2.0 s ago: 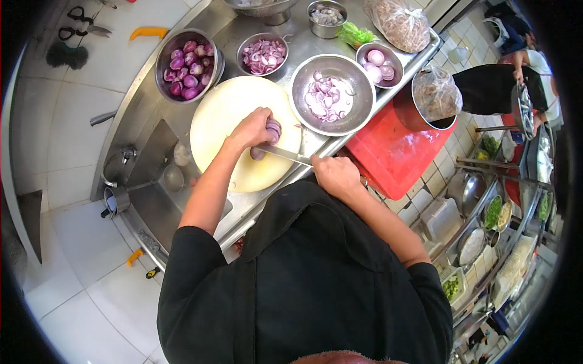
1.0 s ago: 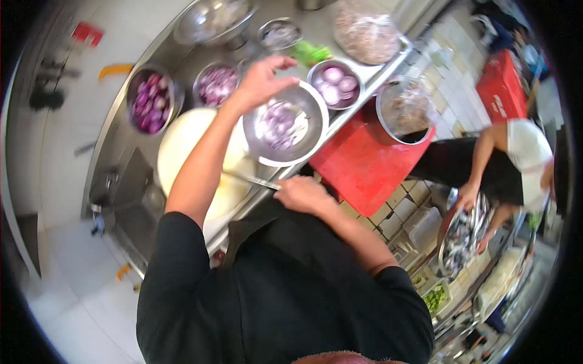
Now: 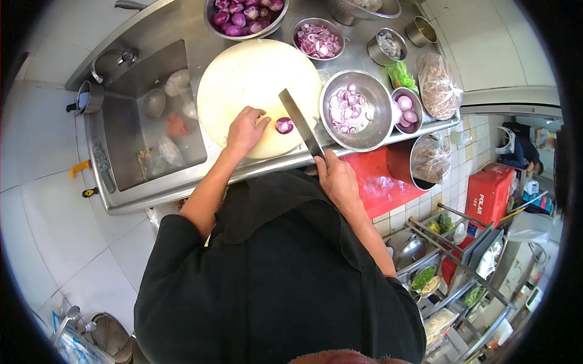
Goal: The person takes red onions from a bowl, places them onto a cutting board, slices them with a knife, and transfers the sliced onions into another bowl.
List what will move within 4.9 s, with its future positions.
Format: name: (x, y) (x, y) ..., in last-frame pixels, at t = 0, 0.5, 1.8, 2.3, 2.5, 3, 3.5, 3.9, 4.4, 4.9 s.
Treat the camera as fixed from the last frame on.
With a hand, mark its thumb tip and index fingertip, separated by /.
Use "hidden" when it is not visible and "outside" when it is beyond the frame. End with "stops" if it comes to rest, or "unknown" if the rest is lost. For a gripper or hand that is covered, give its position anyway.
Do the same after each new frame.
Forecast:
cleaver with wooden handle: (303, 126) (304, 131) (322, 113) (304, 133) (289, 143) (306, 128) (303, 129) (299, 126) (300, 129) (299, 131)
red onion end piece: (284, 126) (285, 127) (297, 121) (247, 99) (236, 102) (287, 126) (287, 124) (287, 124) (287, 124) (292, 117)
left hand: (267, 120)/(264, 115) (283, 135)/(286, 122) (294, 122)/(298, 115) (249, 102)/(248, 95) (242, 103)/(239, 96) (286, 129)/(289, 122) (284, 126)/(287, 122) (282, 125)/(284, 120) (283, 125)/(283, 121) (271, 125)/(272, 121)
right hand: (319, 159)/(325, 160) (316, 156)/(322, 156) (335, 143)/(341, 147) (326, 160)/(331, 159) (314, 163)/(319, 161) (320, 154)/(325, 154) (319, 159)/(325, 157) (316, 154)/(322, 155) (318, 160)/(323, 161) (320, 159)/(329, 155)

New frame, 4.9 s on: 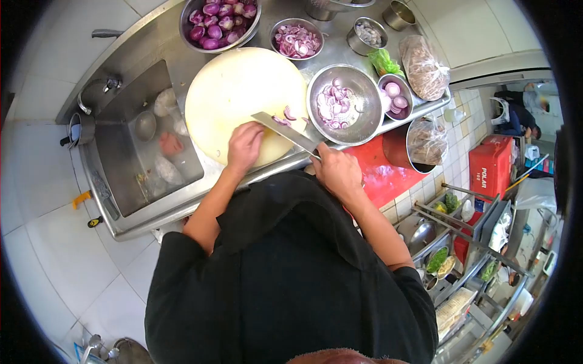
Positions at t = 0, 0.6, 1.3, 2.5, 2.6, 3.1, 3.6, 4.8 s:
cleaver with wooden handle: (289, 135) (325, 146) (312, 140) (291, 127) (291, 126) (303, 113) (312, 106) (306, 101)
small peeled red onion: hidden hidden hidden hidden hidden (215, 12) (274, 67) (279, 107)
left hand: (260, 132)/(261, 128) (272, 119)/(273, 116) (302, 117)/(297, 100) (197, 35)/(196, 27) (200, 36)/(197, 29) (201, 10)/(218, 2) (284, 77)/(272, 56) (286, 117)/(282, 97)
right hand: (313, 160)/(322, 154) (343, 170)/(346, 163) (316, 160)/(315, 164) (313, 151)/(319, 149) (314, 149)/(320, 148) (322, 137)/(326, 137) (327, 133)/(330, 132) (324, 126)/(326, 121)

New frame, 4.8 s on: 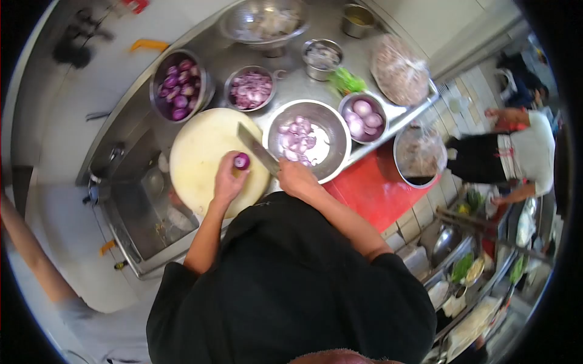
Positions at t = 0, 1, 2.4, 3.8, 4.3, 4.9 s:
cleaver with wooden handle: (260, 153) (258, 148) (257, 147) (250, 149) (256, 151) (240, 195)
small peeled red onion: (241, 161) (218, 136) stops
large peeled red onion: hidden hidden hidden (161, 147) (174, 182) (224, 193)
left hand: (247, 171)/(238, 154) (186, 107)/(176, 95) (183, 113)/(180, 112) (169, 155)/(156, 132) (161, 192)/(173, 163) (229, 202)/(223, 185)
right hand: (280, 173)/(285, 166) (276, 173)/(283, 166) (274, 170)/(280, 166) (268, 175)/(274, 170) (268, 182)/(274, 173) (253, 223)/(260, 219)

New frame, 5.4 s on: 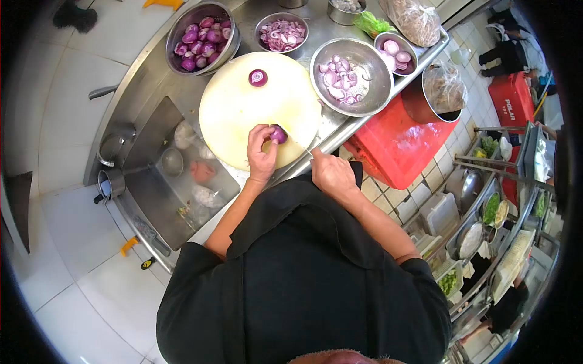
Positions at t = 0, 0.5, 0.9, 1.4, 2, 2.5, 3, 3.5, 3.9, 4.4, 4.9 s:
cleaver with wooden handle: (296, 161) (287, 141) (290, 143) (280, 131) (298, 134) (316, 124) (322, 131) (369, 121) (305, 132) (290, 136) (287, 143)
thin red onion end slice: hidden hidden hidden hidden (288, 119) (288, 119) (302, 110) hidden hidden hidden hidden
left hand: (276, 141)/(273, 130) (276, 139)/(275, 126) (276, 139)/(275, 126) (275, 142)/(274, 131) (273, 140)/(271, 130) (273, 140)/(267, 135) (300, 119)/(299, 104) (303, 93)/(302, 79) (277, 151)/(269, 127) (276, 142)/(270, 130) (276, 141)/(274, 127)
right hand: (318, 161)/(319, 159) (323, 174)/(322, 168) (326, 176)/(324, 171) (311, 159)/(311, 156) (328, 161)/(329, 160) (334, 154)/(338, 152) (334, 156)/(335, 159) (371, 151)/(371, 148) (325, 159)/(331, 156) (313, 164)/(318, 160) (322, 176)/(322, 174)

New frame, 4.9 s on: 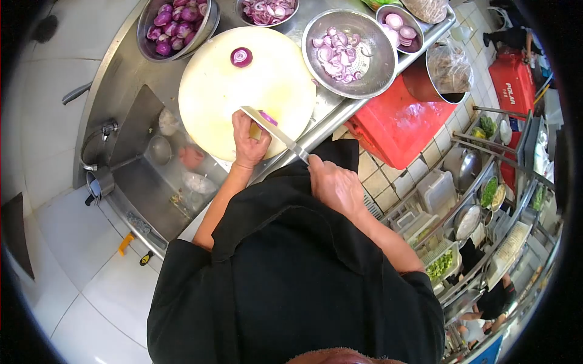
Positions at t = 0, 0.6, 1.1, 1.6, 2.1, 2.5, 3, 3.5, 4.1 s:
cleaver with wooden handle: (277, 134) (278, 136) (277, 133) (268, 119) (277, 131) (275, 136) stops
right hand: (319, 171)/(318, 168) (318, 173)/(319, 168) (317, 170)/(317, 166) (304, 151)/(304, 149) (314, 163)/(312, 159) (318, 176)/(317, 172) stops

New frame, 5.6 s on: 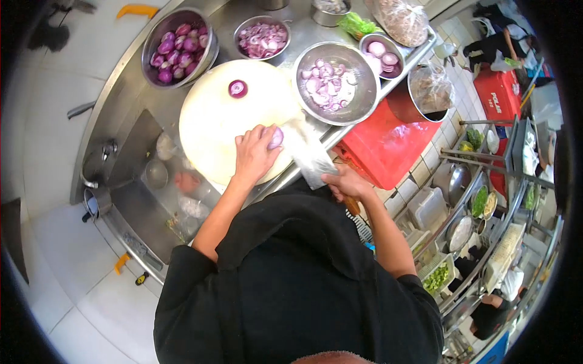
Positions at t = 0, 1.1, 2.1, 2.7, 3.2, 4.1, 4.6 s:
cleaver with wooden handle: (310, 157) (412, 107) (315, 121) (291, 149) (290, 126) (287, 139) (280, 135)
round red onion slices: (274, 137) (383, 49) hidden hidden hidden hidden hidden
left hand: (279, 151)/(273, 127) (388, 61)/(380, 41) (274, 157)/(260, 141) (278, 155)/(267, 142) (270, 135)/(256, 133) (269, 144)/(269, 138) (268, 145)/(268, 140)
right hand: (323, 177)/(325, 181) (409, 128)/(409, 133) (343, 144)/(348, 140) (321, 169)/(327, 164) (311, 144)/(317, 138) (319, 161)/(325, 156) (311, 153)/(317, 151)

